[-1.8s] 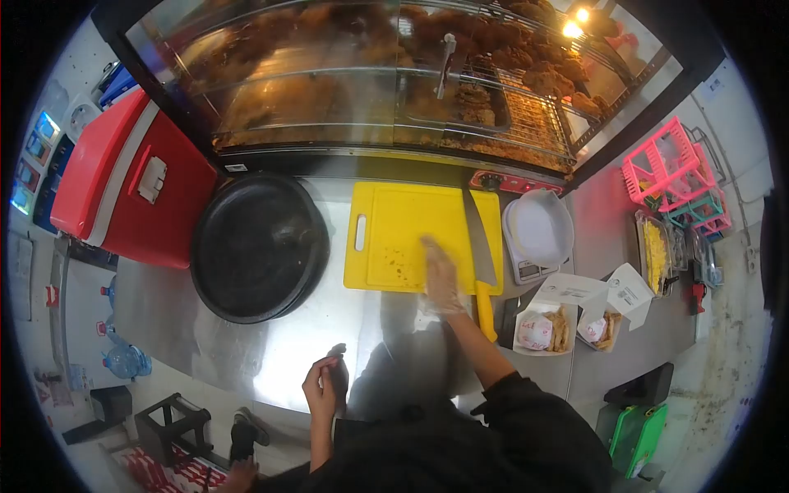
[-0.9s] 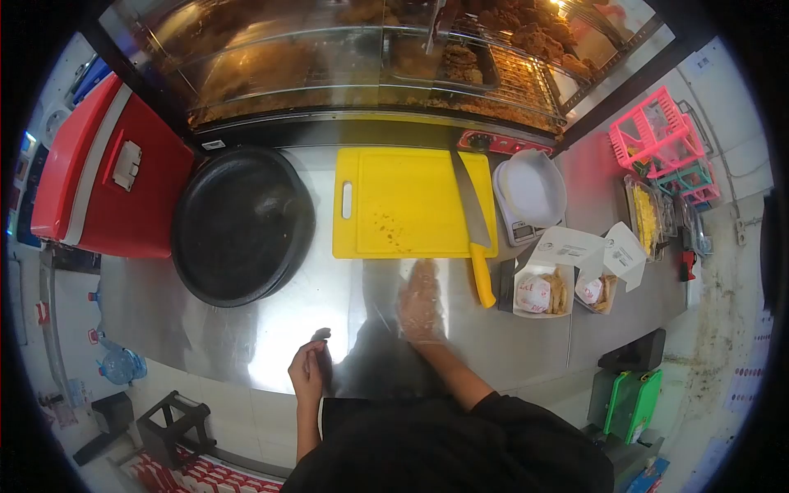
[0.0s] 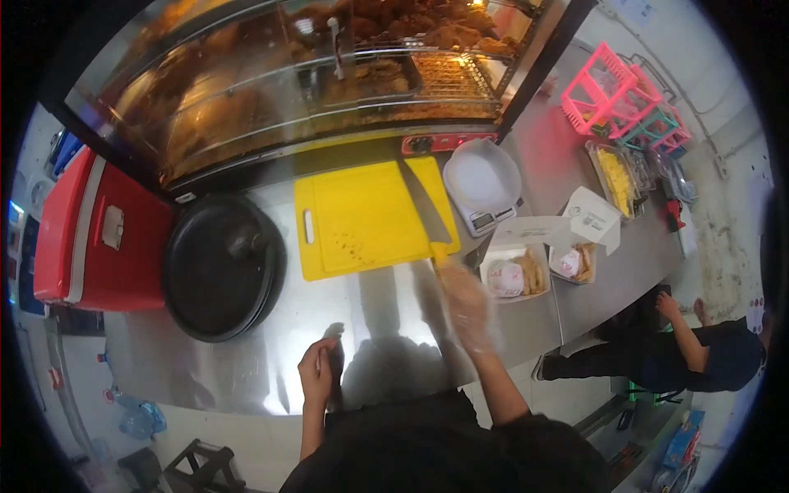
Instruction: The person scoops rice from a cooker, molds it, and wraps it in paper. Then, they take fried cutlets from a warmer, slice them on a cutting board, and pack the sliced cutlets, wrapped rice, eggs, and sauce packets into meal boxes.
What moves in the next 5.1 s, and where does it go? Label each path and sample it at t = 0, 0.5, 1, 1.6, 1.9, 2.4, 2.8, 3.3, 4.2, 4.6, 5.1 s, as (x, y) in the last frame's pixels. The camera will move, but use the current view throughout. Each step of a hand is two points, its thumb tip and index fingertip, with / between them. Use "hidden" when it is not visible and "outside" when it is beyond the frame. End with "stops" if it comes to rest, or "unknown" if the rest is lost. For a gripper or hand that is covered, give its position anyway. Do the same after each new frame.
white paper meal box: (515, 266) (515, 266) (515, 266) (515, 266) (515, 266) (515, 266) (515, 266) (515, 266) (512, 260) (574, 251) (581, 240)
white paper meal box: (577, 254) (577, 254) (577, 254) (577, 254) (577, 254) (577, 254) (577, 254) (577, 254) (577, 253) (609, 242) (616, 235)
sliding glass warmer door: (234, 76) (234, 76) (234, 76) (234, 76) (215, 60) (336, 30) (419, 20) (423, 55) stops
white paper receipt: hidden hidden hidden hidden hidden hidden hidden hidden (487, 165) (548, 252) (570, 308)
left hand: (322, 351)/(329, 342) (281, 373)/(287, 366) (295, 363)/(302, 356) (417, 304)/(422, 300) (356, 88)/(333, 69) (490, 81)/(448, 46) (528, 53)/(522, 39) unknown
right hand: (448, 284)/(445, 270) (355, 254)/(339, 244) (397, 259)/(389, 247) (521, 268)/(517, 246) (520, 273)/(514, 260) (557, 273)/(556, 261) (550, 301)/(551, 289) (540, 336)/(537, 320) (598, 267)/(594, 269) (625, 252)/(622, 253) (606, 269)/(603, 260)

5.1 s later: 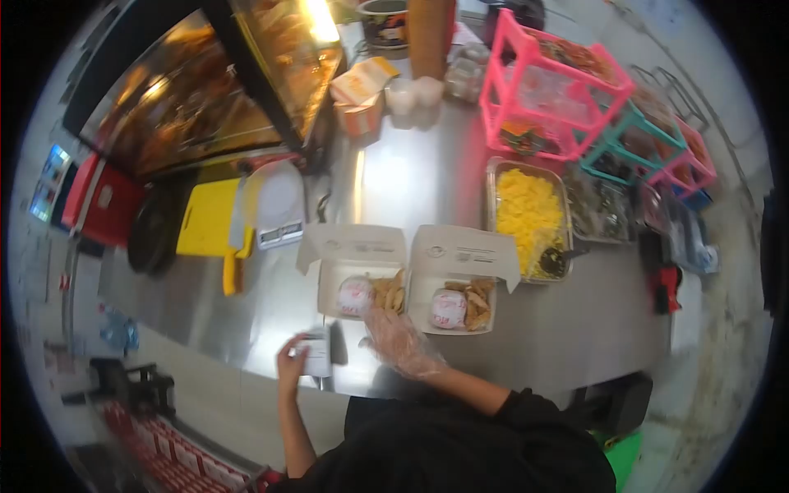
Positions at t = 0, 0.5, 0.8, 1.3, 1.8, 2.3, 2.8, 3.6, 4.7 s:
white paper receipt: (316, 351) (362, 336) (354, 331) stops
black serving scoop: (555, 260) (555, 260) (548, 259) (541, 264) (514, 266) (551, 252) (543, 281) (549, 292) (562, 265)
portion of scrambled egg: hidden hidden hidden hidden hidden hidden hidden (544, 291) (420, 311)
left hand: (305, 348)/(300, 337) (371, 340)/(360, 326) (450, 359)/(455, 347) (525, 276)/(525, 280) (515, 270)/(520, 279) (521, 275)/(532, 282) (522, 275)/(528, 282) (509, 336)/(521, 340) (507, 319)/(516, 322)
right hand: (378, 331)/(372, 316) (386, 324)/(383, 314) (554, 255)/(555, 250) (556, 267)/(558, 253) (536, 273)/(528, 256) (555, 261)/(558, 248) (568, 285)/(559, 268) (559, 291)/(549, 281) (566, 274)/(569, 270)

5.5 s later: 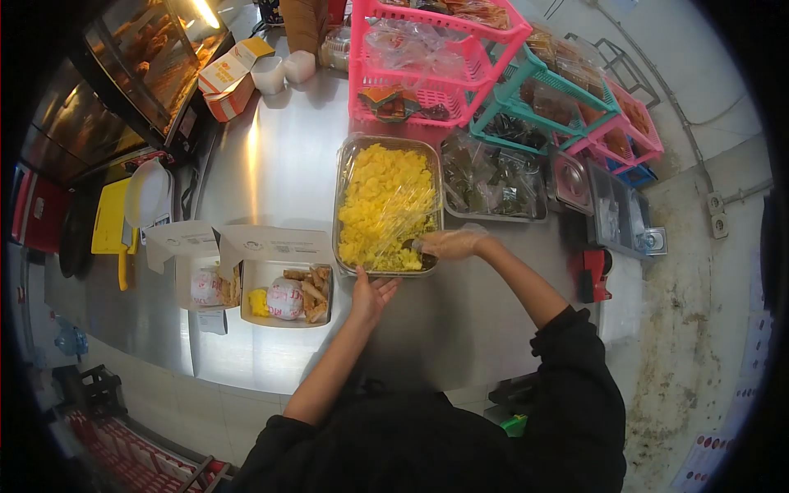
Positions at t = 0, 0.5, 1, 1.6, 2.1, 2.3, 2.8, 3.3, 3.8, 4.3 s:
black serving scoop: (423, 253) (423, 245) (185, 291) (173, 290) (197, 293) (367, 252) (423, 250) stops
clear packet of green sauce: hidden hidden hidden hidden hidden hidden (477, 194) (447, 280) (194, 327) (204, 282)
clear packet of green sauce: hidden hidden hidden hidden hidden hidden hidden (487, 195) (358, 278) (296, 286)
portion of scrambled egg: hidden (413, 244) (191, 287) (181, 302) (186, 295) stops
left hand: (357, 263)/(378, 264) (333, 312)/(358, 309) (154, 318)/(166, 300) (153, 298)/(175, 274) (180, 302)/(173, 286) (172, 302)/(152, 290) (361, 254)/(360, 234) (449, 283)/(448, 272) (190, 328)/(187, 323) (199, 283)/(194, 263)
right hand: (428, 258)/(417, 244) (429, 257)/(430, 247) (191, 299)/(198, 288) (184, 309)/(185, 286) (219, 307)/(216, 299) (363, 280)/(355, 274) (475, 195)/(478, 195) (483, 198)/(493, 193) (381, 254)/(373, 249) (305, 313)/(305, 290)

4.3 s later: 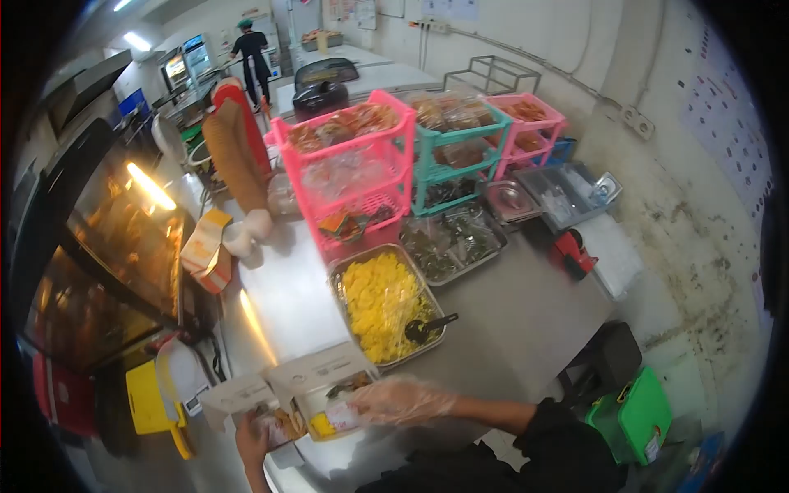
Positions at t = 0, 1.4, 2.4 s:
clear packet of orange-brown sauce: hidden (475, 236) (432, 404)
left hand: (263, 427)/(252, 412) (479, 234)/(476, 230) (434, 405)/(432, 401)
right hand: (366, 403)/(358, 388) (486, 136)/(482, 139) (460, 100)/(457, 101)

